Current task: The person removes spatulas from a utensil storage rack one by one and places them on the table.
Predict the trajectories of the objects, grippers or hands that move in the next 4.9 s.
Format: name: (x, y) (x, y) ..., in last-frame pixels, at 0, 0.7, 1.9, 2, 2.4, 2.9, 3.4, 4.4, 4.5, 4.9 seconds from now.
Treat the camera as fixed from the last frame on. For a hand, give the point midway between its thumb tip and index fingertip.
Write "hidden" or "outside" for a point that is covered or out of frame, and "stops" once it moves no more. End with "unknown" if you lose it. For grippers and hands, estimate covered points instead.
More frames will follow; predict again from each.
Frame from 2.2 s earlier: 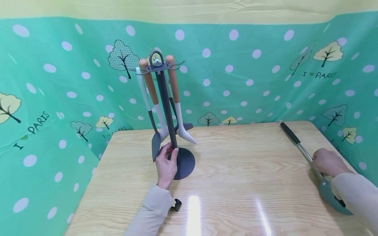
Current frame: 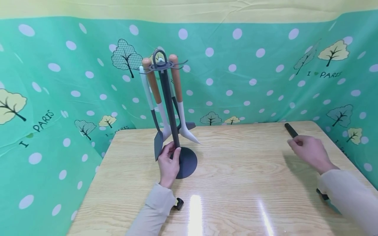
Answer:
right hand: (290, 143) (254, 139) (216, 129) (213, 129) (203, 126) (188, 119) (179, 116) stops

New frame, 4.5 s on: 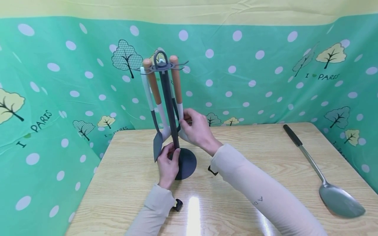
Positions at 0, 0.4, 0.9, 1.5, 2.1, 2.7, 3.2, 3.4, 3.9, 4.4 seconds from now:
white spatula with wooden handle: (180, 106) (180, 107) (182, 108) (182, 109) (185, 110) (186, 112) (186, 112) (186, 111) (189, 110) (192, 109)
right hand: (177, 118) (178, 119) (179, 121) (180, 123) (182, 124) (182, 126) (183, 126) (183, 125) (185, 124) (187, 123)

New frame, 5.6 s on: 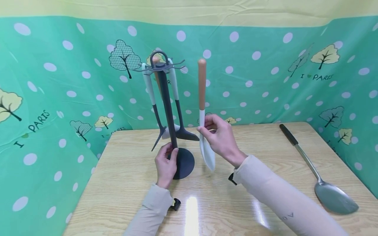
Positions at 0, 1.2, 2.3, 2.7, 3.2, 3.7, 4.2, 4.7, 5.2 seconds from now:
white spatula with wooden handle: (202, 114) (216, 121) (234, 127) (240, 128) (245, 128) (253, 130) (264, 132) (271, 135) (278, 137)
right hand: (197, 126) (212, 132) (230, 135) (235, 136) (241, 136) (250, 138) (260, 141) (267, 143) (275, 146)

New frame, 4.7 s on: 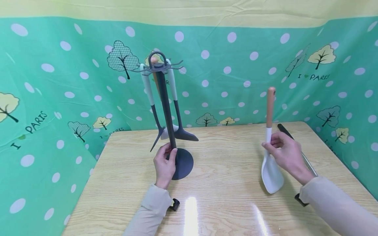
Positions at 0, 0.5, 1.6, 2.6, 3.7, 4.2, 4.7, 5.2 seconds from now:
white spatula with wooden handle: (269, 134) (276, 137) (286, 147) (288, 155) (285, 157) (284, 159) (282, 161) (282, 162)
right hand: (266, 143) (273, 145) (284, 155) (288, 164) (286, 166) (285, 167) stops

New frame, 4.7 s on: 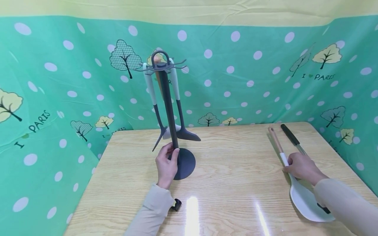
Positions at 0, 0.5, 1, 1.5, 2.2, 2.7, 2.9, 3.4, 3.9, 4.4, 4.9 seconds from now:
right hand: (287, 169) (287, 170) (287, 171) (287, 171) (286, 170) (284, 164) (280, 161) (269, 157) (256, 155) (244, 156) (234, 155)

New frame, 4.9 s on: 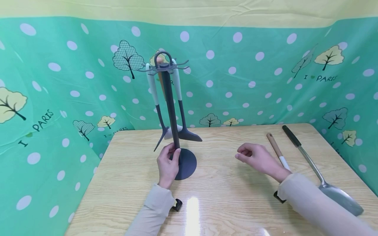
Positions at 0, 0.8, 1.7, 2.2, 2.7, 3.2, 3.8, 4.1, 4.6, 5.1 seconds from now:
right hand: (235, 156) (221, 149) (206, 137) (199, 132) (189, 127) (181, 120) (179, 116) (179, 115) (180, 118) (182, 118)

